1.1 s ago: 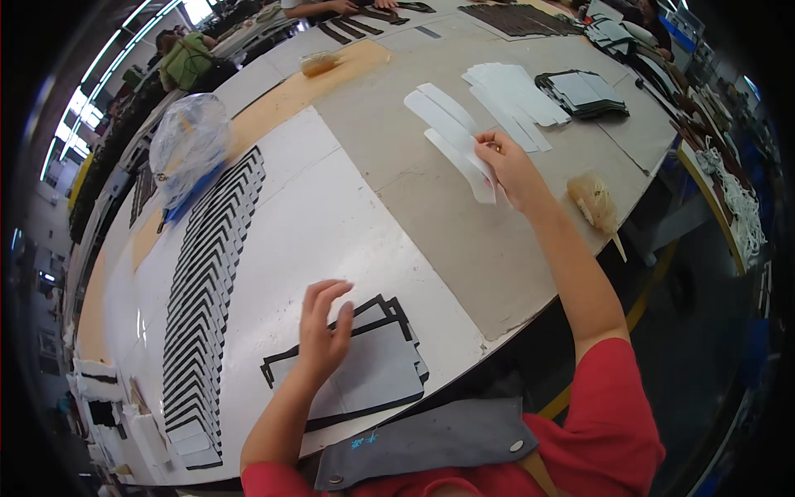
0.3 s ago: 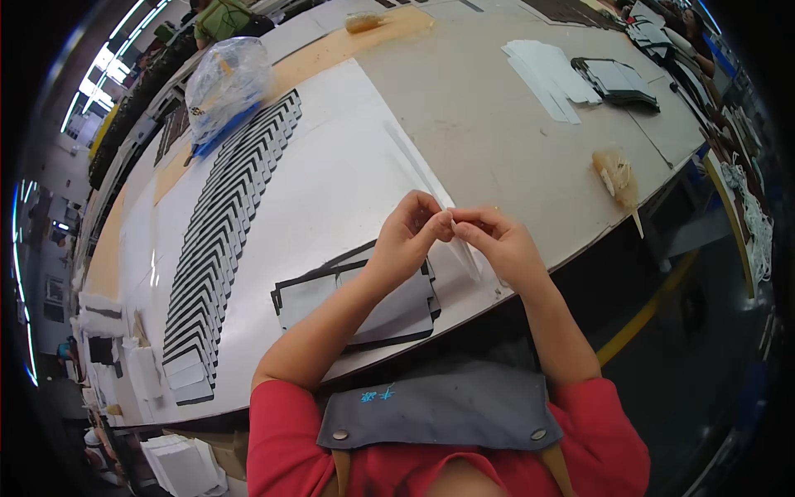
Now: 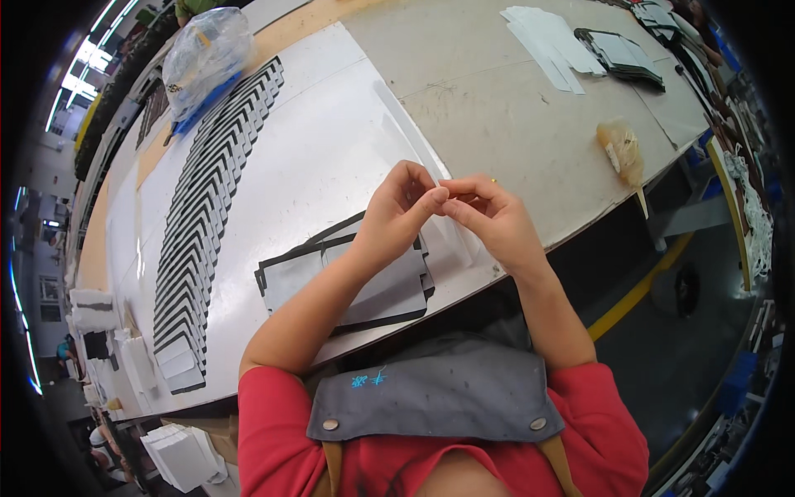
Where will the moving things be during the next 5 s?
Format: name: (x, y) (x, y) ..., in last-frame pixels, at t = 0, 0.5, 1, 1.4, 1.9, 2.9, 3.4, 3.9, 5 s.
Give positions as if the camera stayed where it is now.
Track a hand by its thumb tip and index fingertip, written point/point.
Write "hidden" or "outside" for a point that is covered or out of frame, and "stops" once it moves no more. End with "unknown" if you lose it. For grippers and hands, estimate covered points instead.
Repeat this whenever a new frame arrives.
white slotted strip piece: hidden hidden hidden hidden (643, 110) (575, 147) stops
white slotted strip piece: hidden hidden hidden hidden hidden (493, 125) (531, 139) (544, 163) (523, 147)
white slotted strip piece: hidden hidden hidden hidden hidden hidden hidden (498, 132) (477, 172)
white slotted strip piece: (425, 168) (447, 155) (570, 123) (459, 160) (401, 174) (450, 151) (315, 105) (478, 169) (422, 192)
left hand: (442, 188)/(431, 189) (398, 172)/(400, 166) (402, 153)/(389, 107) (459, 182)/(453, 178) (375, 168)/(388, 143) (431, 180)/(439, 150) (295, 132)/(304, 77) (463, 172)/(462, 172) (402, 193)/(384, 162)
right hand: (449, 204)/(440, 190) (514, 161)/(500, 163) (595, 158)/(592, 157) (481, 181)/(476, 182) (648, 135)/(649, 128) (483, 164)/(464, 164) (536, 160)/(533, 138) (551, 182)/(553, 156) (510, 205)/(493, 180)

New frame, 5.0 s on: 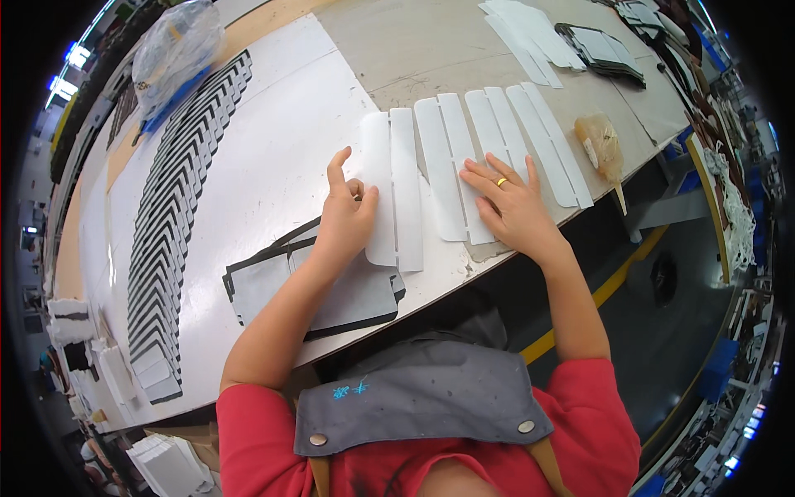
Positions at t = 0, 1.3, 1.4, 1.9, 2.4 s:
white slotted strip piece: (502, 143) (472, 153) stops
amber glue bottle with nozzle: (600, 145) (588, 82) (541, 66) (446, 60) (449, 77)
left hand: (372, 190)/(353, 158) (377, 202)/(377, 186) stops
right hand: (485, 201)/(467, 176) (611, 83)/(572, 75) (563, 63)/(530, 58) (438, 55)/(443, 59) (443, 72)/(447, 74)

